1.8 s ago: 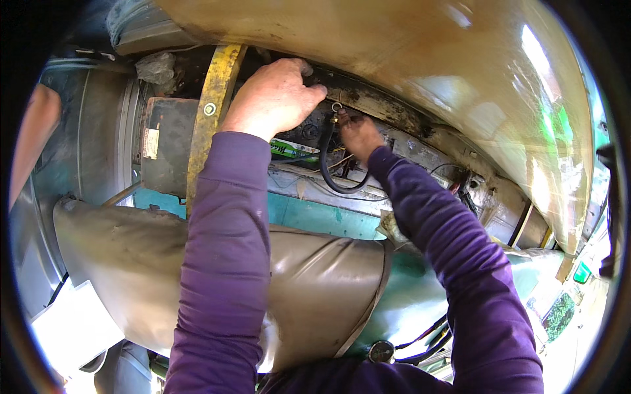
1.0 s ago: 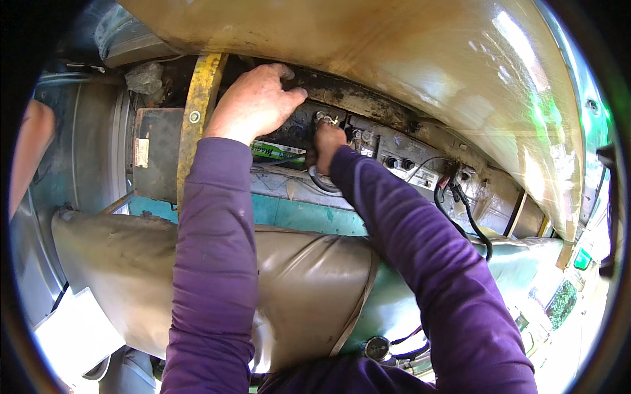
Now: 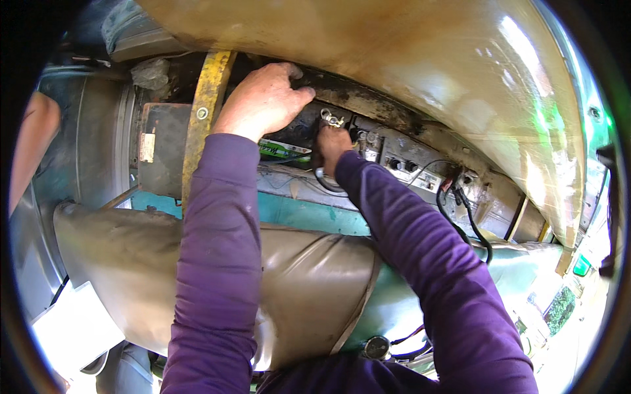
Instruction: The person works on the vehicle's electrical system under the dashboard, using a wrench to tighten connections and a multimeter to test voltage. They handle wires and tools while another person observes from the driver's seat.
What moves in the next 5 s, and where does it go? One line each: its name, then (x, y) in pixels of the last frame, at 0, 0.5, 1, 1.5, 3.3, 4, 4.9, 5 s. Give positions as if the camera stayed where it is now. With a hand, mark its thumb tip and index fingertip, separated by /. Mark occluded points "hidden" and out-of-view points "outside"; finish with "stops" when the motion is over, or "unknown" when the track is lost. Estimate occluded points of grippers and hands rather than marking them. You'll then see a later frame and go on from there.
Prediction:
ratchet wrench with black handle: (326, 122) (334, 105) (337, 109) (333, 114) (337, 111) (336, 105) (334, 110) (334, 113)
right hand: (323, 147)/(324, 138) (326, 115)/(345, 109) (327, 118)/(345, 115) (322, 116)/(329, 116) (328, 119)/(343, 109) (328, 115)/(340, 105) (330, 113)/(351, 119) (328, 113)/(348, 116)

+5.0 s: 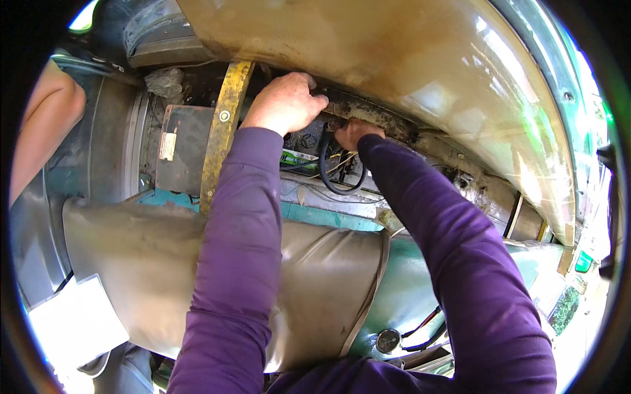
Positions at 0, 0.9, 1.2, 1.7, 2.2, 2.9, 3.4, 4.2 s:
ratchet wrench with black handle: (337, 124) (381, 177) (384, 178) (386, 183) (386, 188) (381, 197) (398, 178) (392, 175)
short black battery cable with brass clamp: (334, 190) (327, 190) (325, 191) (327, 191) (324, 191) (318, 192) (327, 192) (327, 192)
left hand: (323, 101)/(306, 87) (323, 136)/(305, 136) (322, 138)/(302, 135) (339, 137)/(317, 131) (339, 139)/(316, 130) (336, 139)/(314, 129) (375, 182)/(359, 166) (352, 170)/(351, 174)
right hand: (333, 123)/(351, 127) (386, 192)/(393, 185) (389, 193)/(396, 186) (390, 198)/(397, 187) (390, 204)/(396, 193) (387, 213)/(394, 202) (400, 193)/(407, 184) (389, 186)/(394, 172)

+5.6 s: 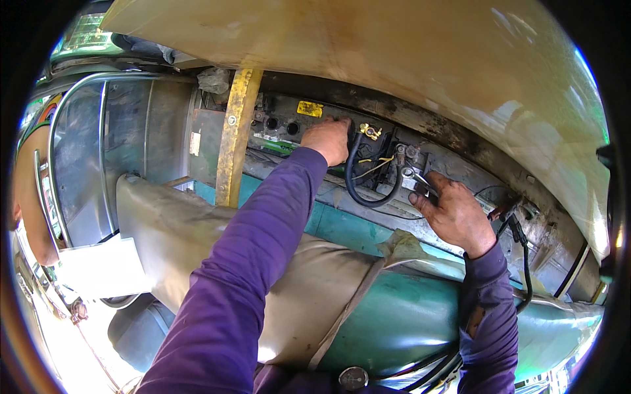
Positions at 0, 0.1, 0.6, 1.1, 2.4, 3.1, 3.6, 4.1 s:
ratchet wrench with black handle: (422, 181) (422, 181) (423, 181) (423, 182) hidden hidden hidden (425, 194)
left hand: (347, 144)/(333, 129) (347, 144)/(330, 131) (343, 144)/(332, 124) (334, 130)/(321, 122) (439, 189)/(429, 176) (434, 187)/(424, 167) (433, 185)/(424, 167) (419, 166)/(410, 150)
right hand: (415, 197)/(428, 185) (416, 197)/(429, 186) (415, 198)/(427, 185) (416, 198)/(429, 186) (434, 207)/(437, 193) (426, 222)/(424, 208) (430, 227)/(427, 205) (420, 206)/(432, 196)

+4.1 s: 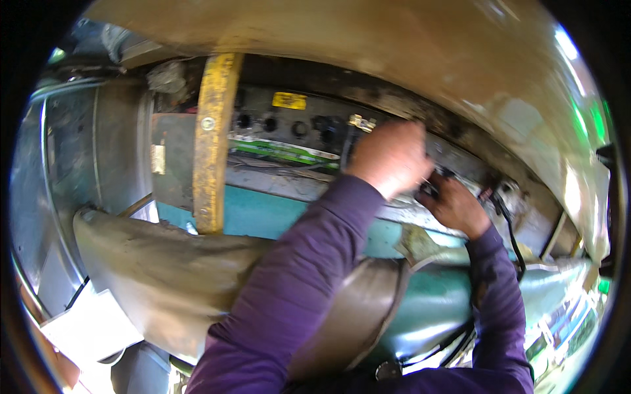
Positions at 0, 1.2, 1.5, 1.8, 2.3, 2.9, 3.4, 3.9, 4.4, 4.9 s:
ratchet wrench with black handle: (430, 187) (422, 318) (422, 318) (422, 318) (422, 318) (422, 318) hidden hidden hidden hidden
digital battery tester with clip leads: hidden hidden hidden (303, 309) (307, 312) outside hidden outside (307, 389) (284, 369)
left hand: (422, 160)/(410, 142) (256, 363)/(245, 367) (246, 337)/(239, 331) (286, 325)/(280, 319) (303, 301)/(290, 296) outside unknown
right hand: (419, 197)/(426, 185) (414, 315)/(415, 309) (423, 301)/(424, 298) (428, 312)/(426, 313) (422, 319)/(424, 315) (422, 375)/(422, 364) (496, 385)/(469, 356) (441, 306)/(424, 274) (426, 296)/(419, 251) (408, 323)/(418, 314)

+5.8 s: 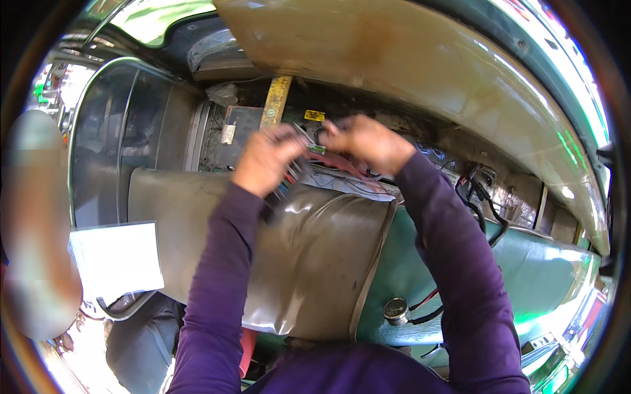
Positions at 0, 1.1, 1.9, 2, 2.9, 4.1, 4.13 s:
digital battery tester with clip leads: (279, 192) (283, 152) (264, 128) (255, 120) (269, 128) (264, 136) (265, 136)
left hand: (303, 143)/(303, 144) (298, 124)/(293, 123) (266, 104)/(266, 106) (261, 94)/(262, 92) (274, 114)/(270, 121) (285, 123)/(280, 128) (286, 123)/(280, 128)
right hand: (331, 140)/(334, 146) (321, 122)/(311, 128) (311, 129)/(318, 144) (315, 123)/(320, 140) (287, 141)/(292, 143) (273, 136)/(282, 137) (274, 136)/(283, 138)

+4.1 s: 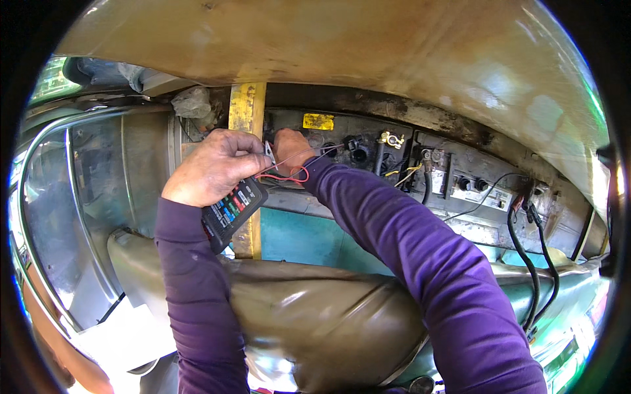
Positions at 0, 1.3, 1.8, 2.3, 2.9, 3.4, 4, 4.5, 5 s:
digital battery tester with clip leads: (232, 210) (263, 201) (271, 218) (307, 193) stops
left hand: (267, 162)/(262, 166) (306, 142)/(294, 143) (319, 180)/(302, 171) (323, 141)/(315, 145) (323, 141)/(319, 139) stops
right hand: (265, 153)/(279, 150) (328, 131)/(328, 130) (445, 121)/(440, 122) (413, 135)/(417, 129) (414, 130)/(416, 126) (409, 136)/(415, 132) stops

